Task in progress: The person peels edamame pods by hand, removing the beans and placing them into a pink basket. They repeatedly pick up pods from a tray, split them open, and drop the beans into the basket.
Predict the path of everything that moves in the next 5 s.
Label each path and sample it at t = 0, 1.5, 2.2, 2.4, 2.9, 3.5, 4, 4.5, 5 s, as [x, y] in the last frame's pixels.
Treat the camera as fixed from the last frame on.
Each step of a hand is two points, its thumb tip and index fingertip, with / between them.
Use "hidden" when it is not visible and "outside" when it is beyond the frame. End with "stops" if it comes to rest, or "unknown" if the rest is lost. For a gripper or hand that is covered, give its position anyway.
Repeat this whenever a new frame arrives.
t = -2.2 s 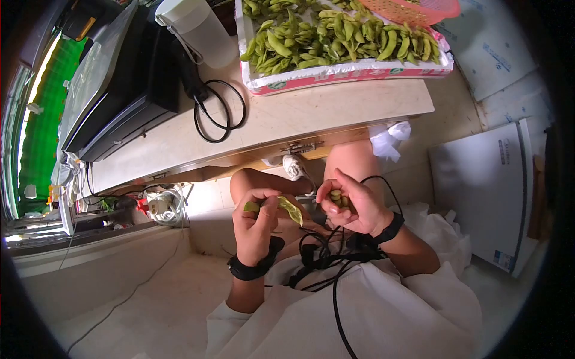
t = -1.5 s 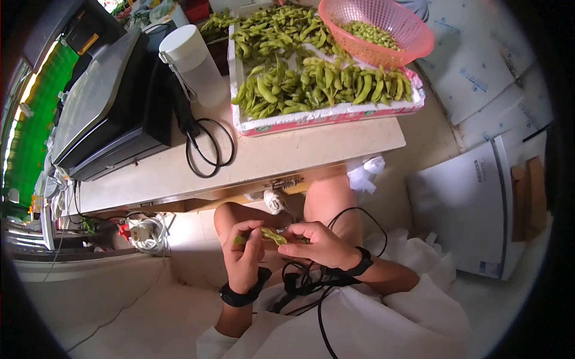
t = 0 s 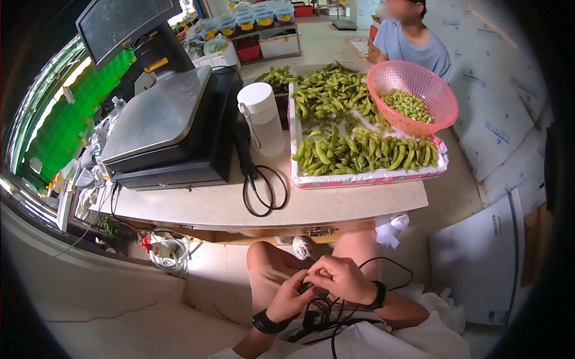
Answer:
handful of shelled edamame beans: hidden [334, 272] [333, 272] [334, 273] [329, 272] [334, 287] [338, 301] [348, 311] [332, 292]
green edamame pod: hidden [316, 270] [317, 270] [320, 268] [318, 270] [319, 271] [318, 298] [332, 309] [319, 288]
left hand: [317, 288]/[321, 276] [312, 279]/[310, 278] [315, 279]/[313, 262] [317, 281]/[315, 269] [308, 277]/[312, 269] [308, 274]/[307, 268] [308, 298]/[306, 293] [325, 311]/[323, 306] [309, 296]/[306, 291]
right hand: [310, 280]/[315, 273] [319, 277]/[321, 277] [321, 276]/[326, 274] [322, 277]/[326, 275] [316, 277]/[315, 279] [319, 281]/[315, 279] [322, 304]/[320, 293] [334, 315]/[333, 306] [321, 295]/[322, 296]

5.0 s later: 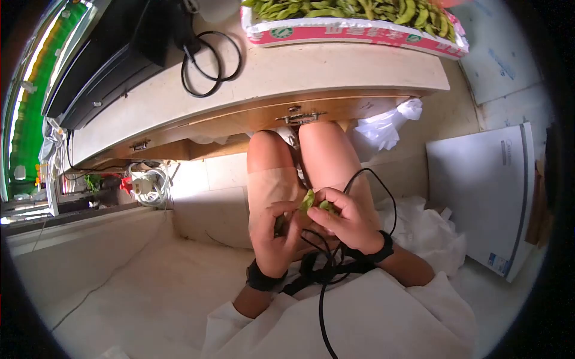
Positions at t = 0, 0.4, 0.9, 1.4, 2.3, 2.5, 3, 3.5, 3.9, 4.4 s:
handful of shelled edamame beans: [327, 206] [284, 217] [272, 211] [323, 197] [352, 188] [354, 187] [343, 187] [305, 217] [302, 211] [325, 198]
green edamame pod: [307, 201] [269, 222] [260, 225] [303, 210] outside hidden hidden hidden hidden hidden
green edamame pod: hidden hidden hidden hidden hidden hidden [282, 193] [270, 202] [262, 208] [286, 184]
left hand: [294, 214]/[288, 208] [260, 219]/[263, 216] [247, 216]/[250, 215] [286, 194]/[288, 198] outside outside [253, 143]/[265, 130] [230, 175]/[232, 168] [238, 177]/[240, 172] [263, 182]/[268, 161]
right hand: [311, 213]/[313, 214] [273, 223]/[273, 216] [263, 219]/[261, 222] [304, 200]/[301, 208] [344, 179]/[339, 183] [348, 172]/[343, 186] [326, 194]/[315, 194] [278, 220]/[282, 214] [280, 218]/[280, 213] [298, 199]/[304, 194]

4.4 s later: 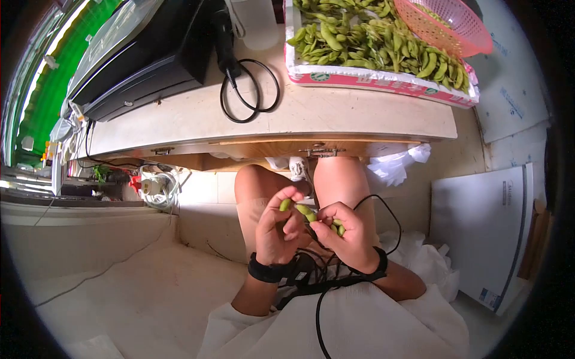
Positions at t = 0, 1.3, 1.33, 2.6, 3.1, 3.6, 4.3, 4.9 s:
green edamame pod: [305, 212] [323, 215] [323, 215] [320, 207] [323, 218] [334, 217] [334, 216] [358, 33]
left hand: [286, 207]/[292, 190] [314, 219]/[316, 214] [314, 219]/[316, 214] [309, 212]/[312, 214] [312, 217]/[315, 221] [321, 220]/[324, 213] [326, 225]/[330, 213] [355, 39]/[348, 32]
right hand: [314, 226]/[320, 222] [329, 220]/[326, 221] [329, 220]/[326, 221] [326, 217]/[324, 219] [327, 218]/[325, 221] [327, 224]/[320, 218] [336, 216]/[327, 215] [350, 214]/[343, 213]

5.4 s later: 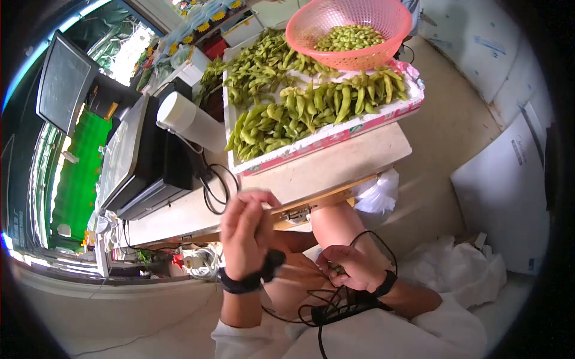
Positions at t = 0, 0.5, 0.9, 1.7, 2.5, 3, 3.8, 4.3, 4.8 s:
handful of shelled edamame beans: hidden [304, 276] [303, 273] [313, 271] [313, 264] [311, 271] [313, 266] [313, 263] [319, 261]
green edamame pod: hidden [277, 274] [281, 267] [290, 268] [294, 263] [292, 275] [292, 274] [298, 274] [301, 263]
green edamame pod: hidden [273, 279] [271, 279] [274, 282] [276, 276] [276, 271] [277, 268] [282, 268] [282, 273]
left hand: [254, 203]/[262, 197] [266, 265]/[269, 250] [261, 263]/[265, 253] [288, 277]/[286, 274] [290, 271]/[290, 271] [289, 267]/[292, 268] [287, 263]/[290, 265] [289, 262]/[296, 265] [303, 270]/[299, 263]
right hand: [327, 254]/[322, 260] [287, 281]/[290, 275] [286, 275]/[289, 274] [297, 276]/[297, 276] [301, 267]/[301, 270] [298, 276]/[301, 276] [298, 269]/[299, 270] [302, 267]/[305, 268] [306, 267]/[309, 265]

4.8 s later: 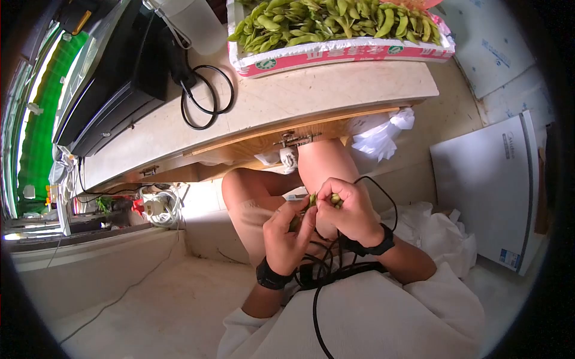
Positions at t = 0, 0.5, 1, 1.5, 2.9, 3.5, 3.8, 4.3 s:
handful of shelled edamame beans: [335, 199] [332, 208] hidden hidden [336, 203] [332, 217] [334, 216] [351, 202]
green edamame pod: [311, 201] [306, 209] [306, 211] [314, 212] [311, 215] [305, 219] [308, 220] [296, 200]
green edamame pod: [287, 213] [286, 219] [285, 225] hidden hidden [286, 230] [290, 233] hidden
left hand: [312, 210]/[307, 201] [295, 208]/[303, 213] [301, 213]/[303, 215] [306, 213]/[310, 213] [297, 213]/[306, 221] [299, 217]/[303, 220] [303, 221]/[306, 223] [278, 207]/[287, 211]
right hand: [318, 206]/[321, 204] [316, 213]/[317, 217] [315, 215]/[309, 202] [329, 198]/[318, 196] [318, 215]/[314, 210] [310, 221]/[307, 210] [313, 221]/[308, 211] [345, 182]/[339, 195]

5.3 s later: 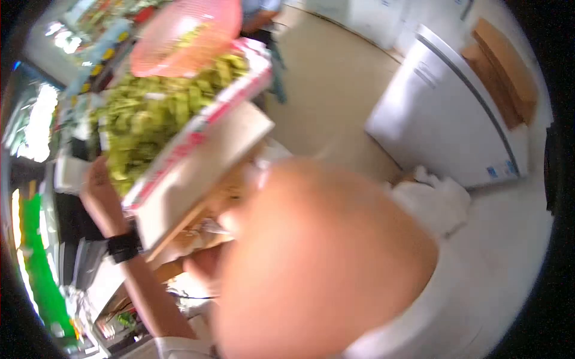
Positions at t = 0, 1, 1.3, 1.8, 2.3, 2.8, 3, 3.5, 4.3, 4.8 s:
handful of shelled edamame beans: hidden [212, 276] [213, 278] [215, 284] [218, 283] [225, 279] [225, 281] [217, 285] [220, 287] [222, 288]
green edamame pod: hidden hidden hidden [203, 291] [209, 289] [214, 285] [213, 286] [212, 289] [215, 291] [216, 293]
left hand: [101, 163]/[103, 158] [187, 296]/[165, 279] [192, 305]/[174, 294] [205, 300]/[202, 295] [211, 297]/[210, 294] [219, 293]/[210, 289] [218, 294]/[210, 288] [211, 296]/[213, 289] [217, 300]/[210, 293] [216, 301]/[214, 293]
right hand: [269, 347]/[272, 342] [207, 289]/[205, 281] [209, 291]/[205, 284] [209, 293]/[209, 291] [213, 290]/[214, 291] [218, 286]/[220, 284] [219, 288]/[222, 286] [209, 297]/[215, 293] [223, 286]/[221, 289] [216, 300]/[222, 299]

